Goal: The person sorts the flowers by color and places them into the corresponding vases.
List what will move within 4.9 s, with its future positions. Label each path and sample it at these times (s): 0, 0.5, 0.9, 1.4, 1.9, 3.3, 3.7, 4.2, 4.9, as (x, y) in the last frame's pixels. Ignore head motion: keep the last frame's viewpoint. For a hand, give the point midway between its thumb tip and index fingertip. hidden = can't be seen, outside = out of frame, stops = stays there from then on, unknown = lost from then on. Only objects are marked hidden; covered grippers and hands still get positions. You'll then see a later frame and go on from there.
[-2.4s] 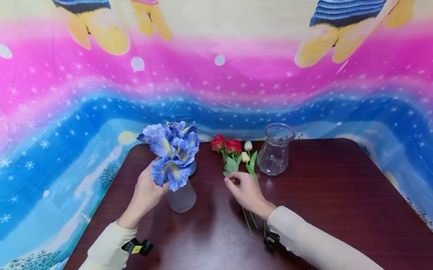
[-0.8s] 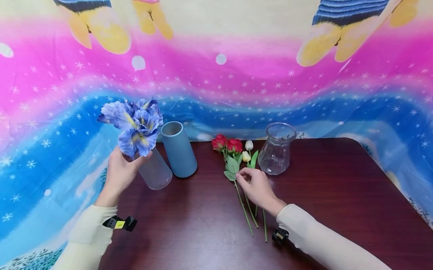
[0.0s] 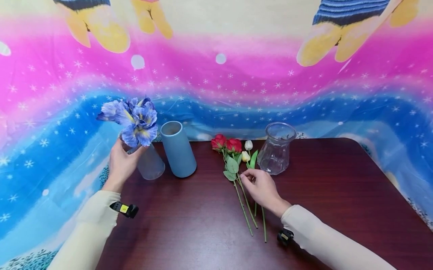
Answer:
left hand: (141, 136) (142, 138) (143, 138) (146, 138) (144, 138) (154, 159) (166, 155) (170, 147) (172, 139)

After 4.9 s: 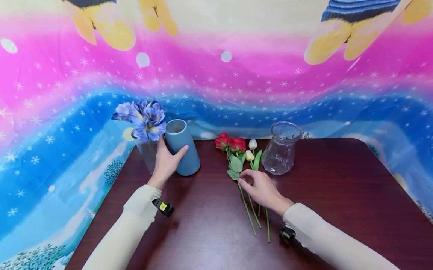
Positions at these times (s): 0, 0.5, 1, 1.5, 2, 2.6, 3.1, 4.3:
blue ceramic vase: (183, 148) (183, 148) (183, 148) (183, 150) (187, 159) (195, 171) (200, 181) (199, 183)
left hand: (176, 138) (178, 136) (178, 137) (178, 140) (184, 148) (193, 161) (199, 171) (194, 171)
right hand: (241, 181) (241, 183) (241, 183) (241, 182) (244, 182) (249, 185) stops

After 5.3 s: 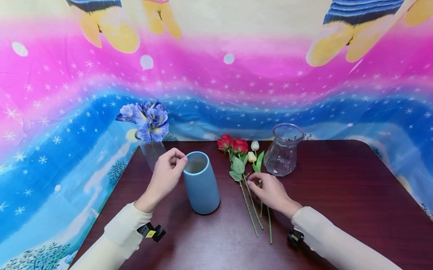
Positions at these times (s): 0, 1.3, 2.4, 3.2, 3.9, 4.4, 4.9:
red rose: (233, 165) (235, 164) (231, 155) (231, 140) (229, 118) (223, 99) (212, 76)
right hand: (250, 182) (250, 193) (249, 190) (247, 180) (240, 163) (227, 147) (212, 131)

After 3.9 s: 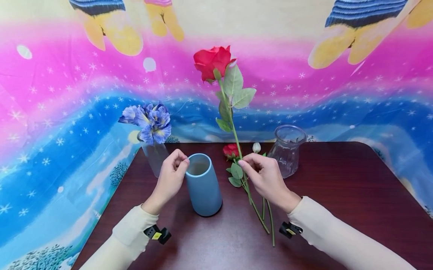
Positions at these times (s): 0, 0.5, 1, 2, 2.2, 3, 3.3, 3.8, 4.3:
red rose: (231, 120) (226, 101) (215, 79) (209, 79) (206, 85) (205, 98) (202, 103) (198, 116) (190, 133)
right hand: (242, 165) (229, 149) (215, 133) (206, 128) (206, 132) (206, 148) (205, 152) (206, 156) (224, 153)

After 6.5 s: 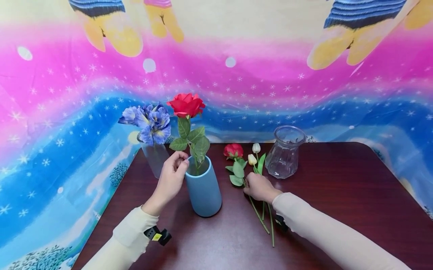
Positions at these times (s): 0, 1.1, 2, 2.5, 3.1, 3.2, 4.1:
red rose: (242, 175) (244, 172) (246, 152) (245, 138) (240, 116) (239, 110) (230, 86)
right hand: (251, 190) (251, 187) (250, 177) (247, 167) (240, 154) (235, 151) (219, 129)

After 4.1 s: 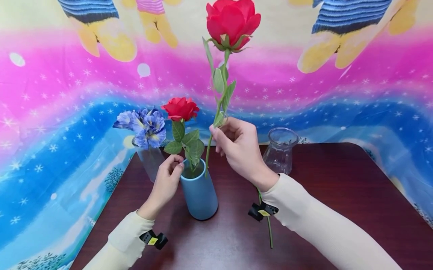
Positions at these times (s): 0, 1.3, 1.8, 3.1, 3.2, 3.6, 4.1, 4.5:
red rose: (223, 90) (202, 117) (200, 125) (210, 144) stops
right hand: (212, 131) (200, 153) (200, 162) (206, 169) (208, 169) (214, 171) (223, 173) (232, 175)

